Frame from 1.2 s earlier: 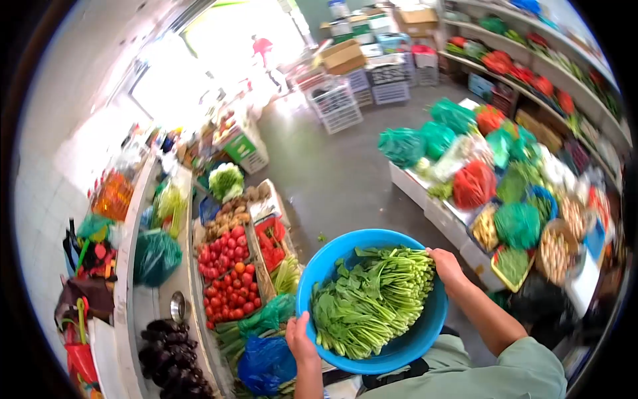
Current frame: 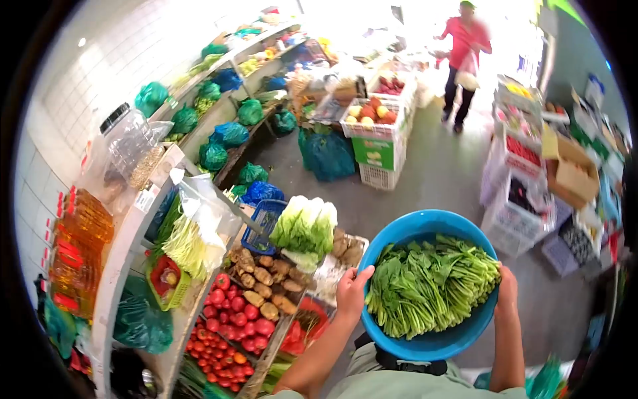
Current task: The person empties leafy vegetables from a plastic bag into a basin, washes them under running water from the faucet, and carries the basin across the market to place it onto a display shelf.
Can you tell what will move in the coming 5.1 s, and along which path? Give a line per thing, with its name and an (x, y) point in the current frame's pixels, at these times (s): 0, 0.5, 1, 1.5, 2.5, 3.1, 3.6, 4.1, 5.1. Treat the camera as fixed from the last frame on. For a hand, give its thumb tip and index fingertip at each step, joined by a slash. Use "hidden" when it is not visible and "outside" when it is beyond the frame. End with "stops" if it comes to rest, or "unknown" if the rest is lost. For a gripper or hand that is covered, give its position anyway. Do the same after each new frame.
blue plastic basin of leafy greens: (430, 285) (393, 152) (324, 121) (270, 143) (253, 215) (251, 220) (249, 219) (241, 202) (250, 181)
left hand: (370, 266)/(368, 273) (348, 142)/(348, 150) (293, 136)/(298, 140) (255, 160)/(261, 164) (264, 225)/(280, 228) (264, 232)/(278, 230) (262, 228)/(273, 231) (251, 211)/(260, 210) (247, 192)/(253, 193)
right hand: (501, 261)/(493, 264) (440, 133)/(433, 136) (339, 96)/(338, 101) (276, 119)/(277, 123) (228, 215)/(233, 212) (224, 221)/(230, 219) (225, 220)/(229, 219) (224, 198)/(229, 196) (246, 165)/(249, 165)

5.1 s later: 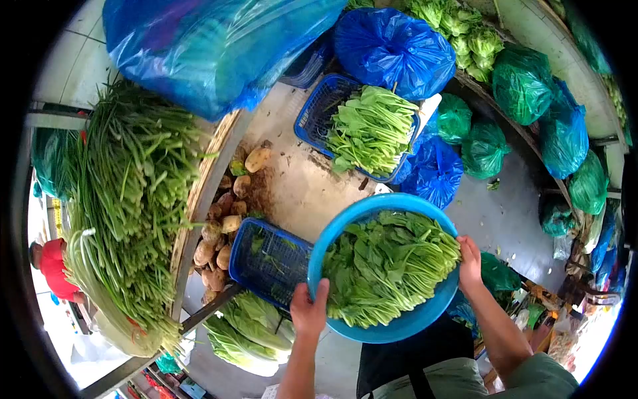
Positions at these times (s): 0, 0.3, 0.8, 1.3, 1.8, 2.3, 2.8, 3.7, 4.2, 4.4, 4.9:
blue plastic basin of leafy greens: (386, 267) (357, 237) (334, 220) (336, 206) (338, 219) (333, 211) (322, 201) stops
left hand: (326, 281)/(317, 295) (285, 250)/(285, 271) (260, 234)/(262, 260) (260, 216)/(263, 242) (279, 241)/(279, 262) (280, 233)/(278, 257) (259, 223)/(264, 239) (305, 215)/(276, 204) (310, 205)/(291, 195) (309, 207)/(288, 195) (368, 372)/(368, 369)
right hand: (460, 238)/(456, 246) (427, 201)/(423, 208) (399, 178)/(401, 190) (402, 165)/(404, 177) (397, 172)/(399, 181) (382, 164)/(388, 176) (372, 162)/(377, 174) (342, 186)/(350, 162) (324, 197)/(327, 171) (325, 200)/(325, 171) (378, 317)/(362, 304)

